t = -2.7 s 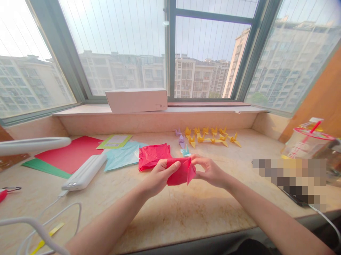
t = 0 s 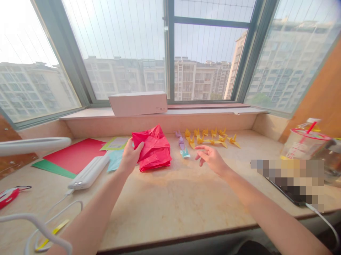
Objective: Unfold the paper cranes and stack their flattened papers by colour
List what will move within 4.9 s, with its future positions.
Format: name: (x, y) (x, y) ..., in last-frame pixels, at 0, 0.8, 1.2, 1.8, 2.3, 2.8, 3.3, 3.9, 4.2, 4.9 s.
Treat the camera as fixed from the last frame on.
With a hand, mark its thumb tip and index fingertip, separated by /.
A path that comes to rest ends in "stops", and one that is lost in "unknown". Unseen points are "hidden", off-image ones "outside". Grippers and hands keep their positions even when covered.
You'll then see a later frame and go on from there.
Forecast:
red origami paper: (151, 145) (158, 154) (152, 155) stops
yellow origami crane paper: (200, 140) (200, 140) (200, 140) (188, 139) (175, 154) (178, 151) (175, 158) (180, 158) (175, 152) (176, 150)
left hand: (145, 142)/(141, 137) (160, 160)/(164, 156) (159, 157)/(160, 160) (167, 159)/(169, 149) (168, 159)/(169, 161) (171, 157)/(169, 160) (177, 161)/(176, 157) (177, 162)/(176, 164) (174, 159)/(171, 162) (174, 157)/(170, 159)
right hand: (197, 152)/(195, 150) (202, 151)/(198, 150) (207, 138)/(203, 133) (195, 142)/(193, 142) (186, 156)/(183, 157) (189, 151)/(187, 151) (185, 160)/(182, 160) (190, 148)/(190, 149) (186, 154)/(188, 146) (185, 154)/(183, 155)

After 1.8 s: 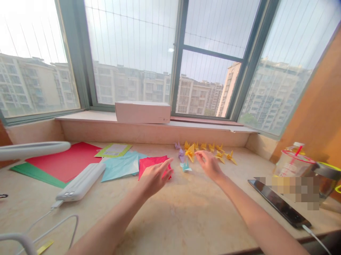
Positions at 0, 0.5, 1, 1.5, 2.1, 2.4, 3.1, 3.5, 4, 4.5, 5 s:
yellow origami crane paper: (191, 152) (179, 166) (182, 163) (181, 170) (186, 170) (181, 164) (181, 162) (179, 169) stops
left hand: (171, 170)/(172, 160) (172, 171)/(172, 173) (177, 168)/(173, 172) (182, 173)/(181, 169) (184, 174)/(181, 176) (179, 171)/(175, 174) (179, 168)/(174, 171) (180, 169)/(176, 160) (182, 171)/(180, 166) (180, 172)/(181, 162) (181, 173)/(183, 164)
right hand: (197, 155)/(195, 155) (190, 169)/(187, 169) (193, 163)/(191, 163) (191, 173)/(187, 173) (195, 161)/(194, 161) (191, 167)/(192, 159) (190, 167)/(187, 168) (190, 172)/(191, 162) (182, 177)/(182, 182) (191, 169)/(191, 171) (193, 170)/(188, 162)

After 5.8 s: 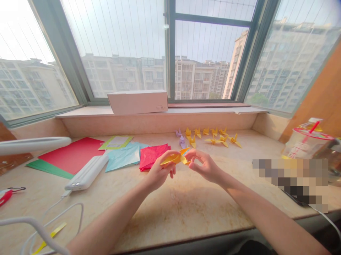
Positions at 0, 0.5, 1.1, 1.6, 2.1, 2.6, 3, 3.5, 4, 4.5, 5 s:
yellow origami crane paper: (176, 158) (177, 155) (179, 159) (178, 157) (179, 158) (179, 162) (179, 166) (179, 163) (179, 163) (179, 158) (175, 158)
left hand: (177, 161)/(179, 156) (175, 159)/(176, 156) (176, 166)/(183, 161) (179, 160)/(179, 157) (175, 155)/(180, 160) (176, 156)/(179, 164) (179, 159)/(180, 163) (178, 161)/(179, 161) (176, 159)/(175, 159) (180, 162)/(180, 160) (180, 161)/(175, 157)
right hand: (187, 165)/(184, 159) (192, 156)/(192, 157) (190, 159)/(184, 159) (186, 162)/(183, 161) (189, 163)/(184, 166) (188, 160)/(182, 155) (185, 163)/(181, 162) (185, 161)/(184, 162) (185, 163)/(184, 164) (185, 157)/(184, 159) (185, 161)/(183, 159)

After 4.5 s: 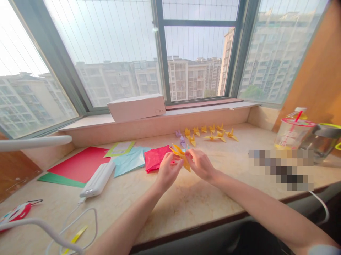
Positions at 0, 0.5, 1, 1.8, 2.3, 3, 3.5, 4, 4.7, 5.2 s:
yellow origami crane paper: (182, 157) (178, 157) (180, 155) (181, 156) (181, 158) (179, 164) (178, 163) (175, 164) (177, 165) (176, 162)
left hand: (183, 160)/(183, 159) (183, 159)/(178, 156) (177, 157)/(175, 150) (172, 156)/(175, 157) (181, 162)/(180, 154) (179, 166)/(184, 163) (181, 165)/(182, 162) (182, 165)/(180, 166) (187, 168)/(185, 171) (184, 163)/(181, 171)
right hand: (187, 155)/(187, 157) (187, 159)/(185, 157) (187, 156)/(187, 155) (189, 156)/(187, 157) (189, 160)/(186, 159) (189, 158)/(188, 156) (191, 158)/(188, 157) (186, 163)/(184, 161) (185, 167)/(185, 164) (187, 162)/(186, 163)

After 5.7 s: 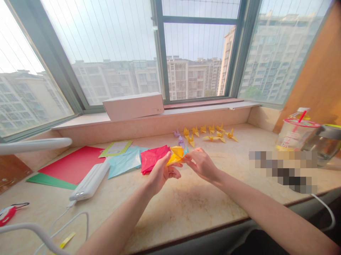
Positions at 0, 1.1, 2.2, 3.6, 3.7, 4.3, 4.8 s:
yellow origami crane paper: (176, 156) (181, 156) (179, 159) (181, 159) (179, 160) (173, 161) (171, 163)
left hand: (171, 153)/(179, 160) (178, 163)/(176, 165) (180, 166)/(178, 175) (177, 160)/(177, 166) (177, 159)/(177, 164) (177, 162)/(177, 164) (177, 161)/(175, 159)
right hand: (186, 160)/(185, 160) (181, 164)/(186, 172) (185, 161)/(179, 154) (187, 157)/(183, 149) (184, 160)/(181, 150) (183, 166)/(177, 165) (183, 160)/(179, 159)

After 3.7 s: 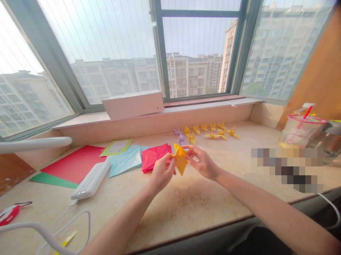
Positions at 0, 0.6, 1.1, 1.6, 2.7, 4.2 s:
yellow origami crane paper: (180, 159) (173, 160) (172, 161) (177, 161) (177, 155) (185, 168)
left hand: (178, 158)/(178, 163) (177, 161)/(178, 162) (177, 160)/(176, 157) (181, 162)/(178, 156) (166, 155)/(167, 158) (177, 162)/(176, 158)
right hand: (185, 159)/(182, 149) (183, 165)/(178, 163) (184, 158)/(179, 158) (185, 157)/(184, 155) (191, 149)/(188, 149) (189, 151)/(186, 155)

